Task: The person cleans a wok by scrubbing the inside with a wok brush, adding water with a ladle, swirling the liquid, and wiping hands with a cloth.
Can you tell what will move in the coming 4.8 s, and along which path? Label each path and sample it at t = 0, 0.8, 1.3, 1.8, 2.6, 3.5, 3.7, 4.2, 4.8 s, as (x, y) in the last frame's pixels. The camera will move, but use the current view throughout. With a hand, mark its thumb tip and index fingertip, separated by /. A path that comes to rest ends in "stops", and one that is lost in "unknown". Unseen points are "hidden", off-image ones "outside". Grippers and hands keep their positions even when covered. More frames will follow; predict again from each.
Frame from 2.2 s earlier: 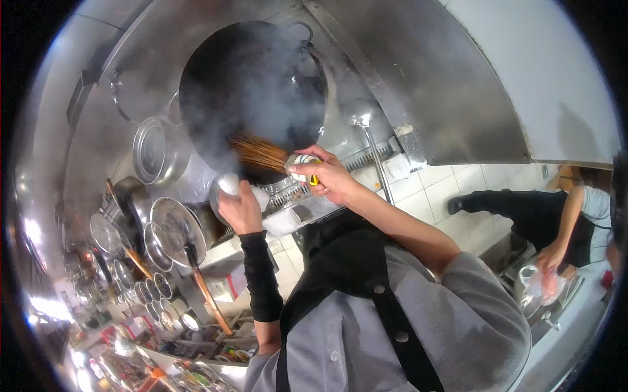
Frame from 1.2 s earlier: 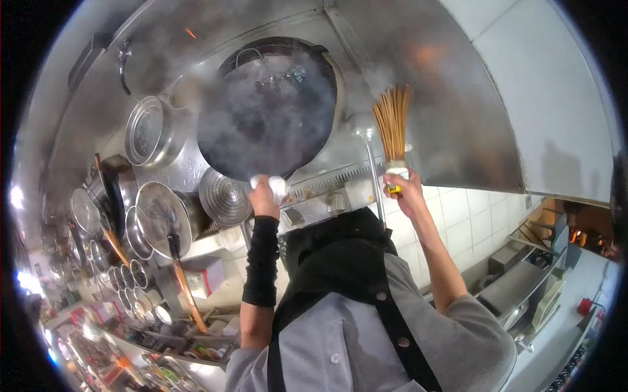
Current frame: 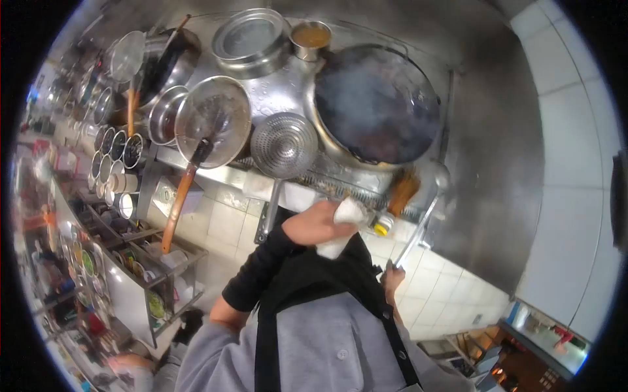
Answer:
long steel ladle: (420, 225) (252, 48) (274, 73) (386, 179) (442, 219) (453, 190) (441, 145) (295, 103) (273, 87)
folded white cloth: (341, 225) (193, 222) (213, 218) (313, 234) (359, 246) (325, 230) (286, 226) (156, 216) (164, 230)
left hand: (353, 228)/(353, 216) (198, 222)/(198, 212) (219, 220)/(221, 206) (324, 244)/(324, 226) (372, 255)/(370, 234) (339, 236)/(337, 219) (298, 230)/(291, 212) (154, 207)/(161, 204) (164, 222)/(167, 228)
right hand: (390, 260)/(388, 270) (247, 51)/(247, 54) (279, 80)/(267, 84) (388, 215)/(380, 213) (417, 262)/(428, 252) (425, 238)/(438, 229) (415, 205)/(429, 191) (286, 143)/(286, 141) (257, 124)/(257, 120)

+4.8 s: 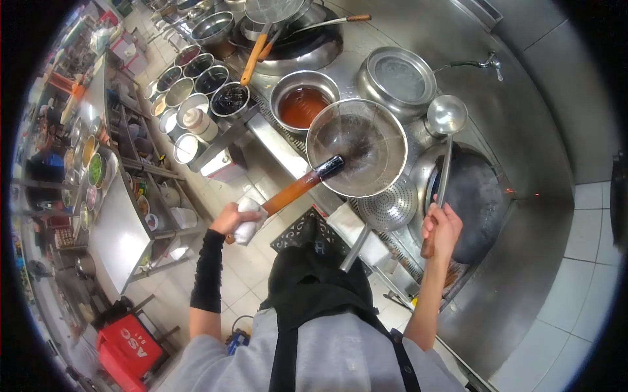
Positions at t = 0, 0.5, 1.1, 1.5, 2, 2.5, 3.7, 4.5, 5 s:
long steel ladle: (444, 174) (357, 87) (200, 26) (201, 29) (200, 20) (317, 77) (464, 249) (474, 258) (473, 252)
folded white cloth: (248, 220) (231, 190) (181, 156) (164, 144) (167, 135) (167, 114) (405, 356) (445, 310) (433, 308)
left hand: (258, 213)/(250, 218) (240, 187)/(240, 183) (182, 154)/(190, 141) (165, 141)/(171, 140) (168, 132)/(178, 131) (171, 133)/(191, 82) (408, 365)/(424, 337) (450, 320)/(450, 301) (441, 316)/(438, 299)
right hand: (433, 205)/(430, 198) (357, 141)/(354, 128) (206, 32)/(208, 35) (205, 34)/(205, 35) (207, 19)/(205, 23) (320, 111)/(313, 101) (447, 259)/(444, 261) (462, 279)/(460, 280) (459, 273)/(464, 267)

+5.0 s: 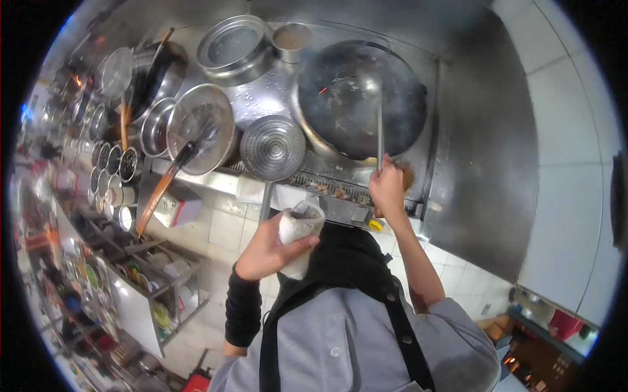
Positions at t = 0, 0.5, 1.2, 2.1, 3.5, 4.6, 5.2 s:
long steel ladle: (380, 135) (222, 52) (254, 82) (429, 165) (392, 140) (394, 140) (400, 148)
folded white cloth: (299, 235) (238, 244) (234, 223) (310, 196) (310, 212) (291, 195) (297, 197)
left hand: (316, 240)/(308, 219) (215, 239)/(211, 224) (219, 216)/(218, 197) (330, 189)/(329, 188) (341, 219)/(330, 201) (299, 194)/(285, 191) (320, 221)/(312, 204)
right hand: (378, 170)/(382, 159) (233, 67)/(236, 70) (273, 97)/(268, 102) (421, 211)/(430, 196) (385, 168)/(384, 170) (387, 170)/(385, 168) (388, 180)/(389, 179)

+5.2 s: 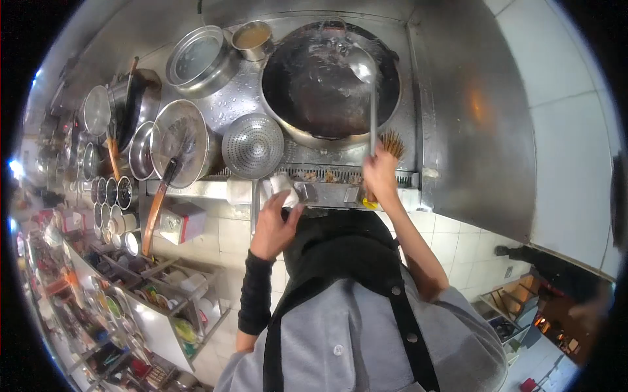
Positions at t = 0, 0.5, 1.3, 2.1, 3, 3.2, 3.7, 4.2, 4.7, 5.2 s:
long steel ladle: (373, 118) (366, 111) (367, 139) (394, 119) (356, 139) (373, 154) (410, 114) (382, 111) (352, 117) (394, 85)
left hand: (299, 207)/(289, 192) (323, 226)/(321, 209) (312, 203)/(315, 195) (328, 141)/(330, 135) (359, 226)/(370, 212) (353, 228)/(364, 213) (353, 225)/(364, 209) (336, 223)/(345, 205) (333, 222)/(341, 206) (325, 225)/(333, 210)
right hand: (367, 153)/(369, 152) (366, 146)/(366, 146) (377, 173)/(378, 179) (396, 170)/(405, 151) (365, 166)/(368, 171) (384, 193)/(382, 194) (411, 162)/(417, 142) (386, 145)/(384, 141) (361, 142)/(362, 145) (397, 126)/(399, 109)

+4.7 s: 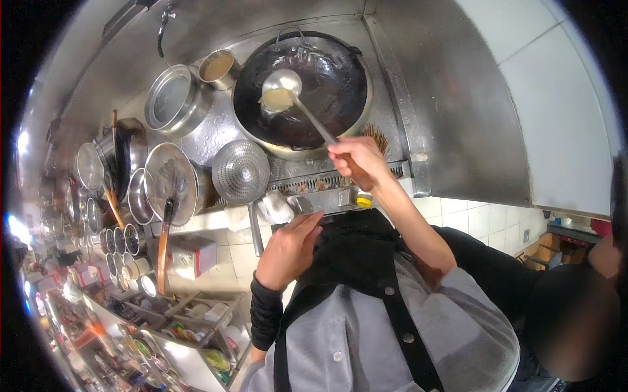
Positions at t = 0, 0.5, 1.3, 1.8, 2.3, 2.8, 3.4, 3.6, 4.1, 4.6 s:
long steel ladle: (316, 124) (352, 82) (342, 110) (328, 109) (319, 122) (320, 136) (319, 130) (333, 108) (315, 114) (323, 129)
left hand: (318, 230)/(323, 213) (312, 235)/(316, 219) (318, 233)/(323, 217) (317, 234)/(324, 217) (322, 234)/(331, 217) (314, 240)/(319, 227) (313, 234)/(318, 220) (316, 234)/(321, 219) (333, 232)/(339, 216) (321, 235)/(328, 219)
right hand: (331, 147)/(333, 149) (364, 122)/(364, 104) (344, 146)/(343, 146) (336, 140)/(336, 140) (335, 142)/(334, 143) (343, 158)/(341, 162) (340, 151)/(343, 157) (339, 145)/(341, 142) (331, 144)/(330, 144) (341, 157)/(338, 158)

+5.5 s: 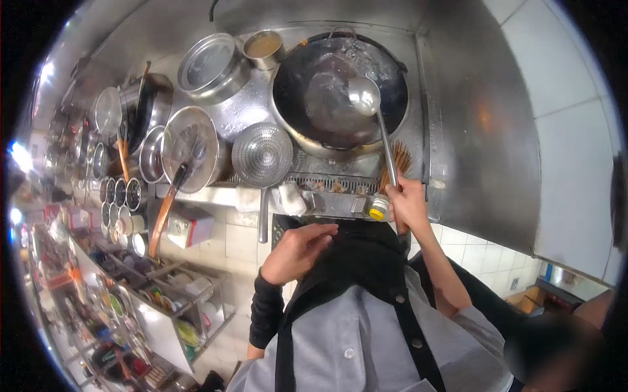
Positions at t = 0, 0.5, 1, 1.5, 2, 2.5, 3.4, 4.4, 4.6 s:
long steel ladle: (386, 147) (384, 116) (372, 137) (384, 167) (401, 114) (375, 137) (401, 118) (379, 156) (361, 126)
left hand: (329, 242)/(334, 230) (338, 248)/(348, 234) (338, 239)/(346, 226) (337, 237)/(346, 224) (340, 234)/(350, 224) (329, 235)/(339, 221) (339, 232)/(349, 221) (333, 244)/(342, 232) (350, 245)/(361, 233)
right hand: (387, 184)/(385, 182) (388, 151)/(394, 135) (381, 167)/(380, 168) (401, 202)/(394, 194) (409, 154)/(412, 133) (385, 161)/(384, 161) (409, 155)/(413, 133) (386, 188)/(381, 183) (368, 149)/(366, 152)

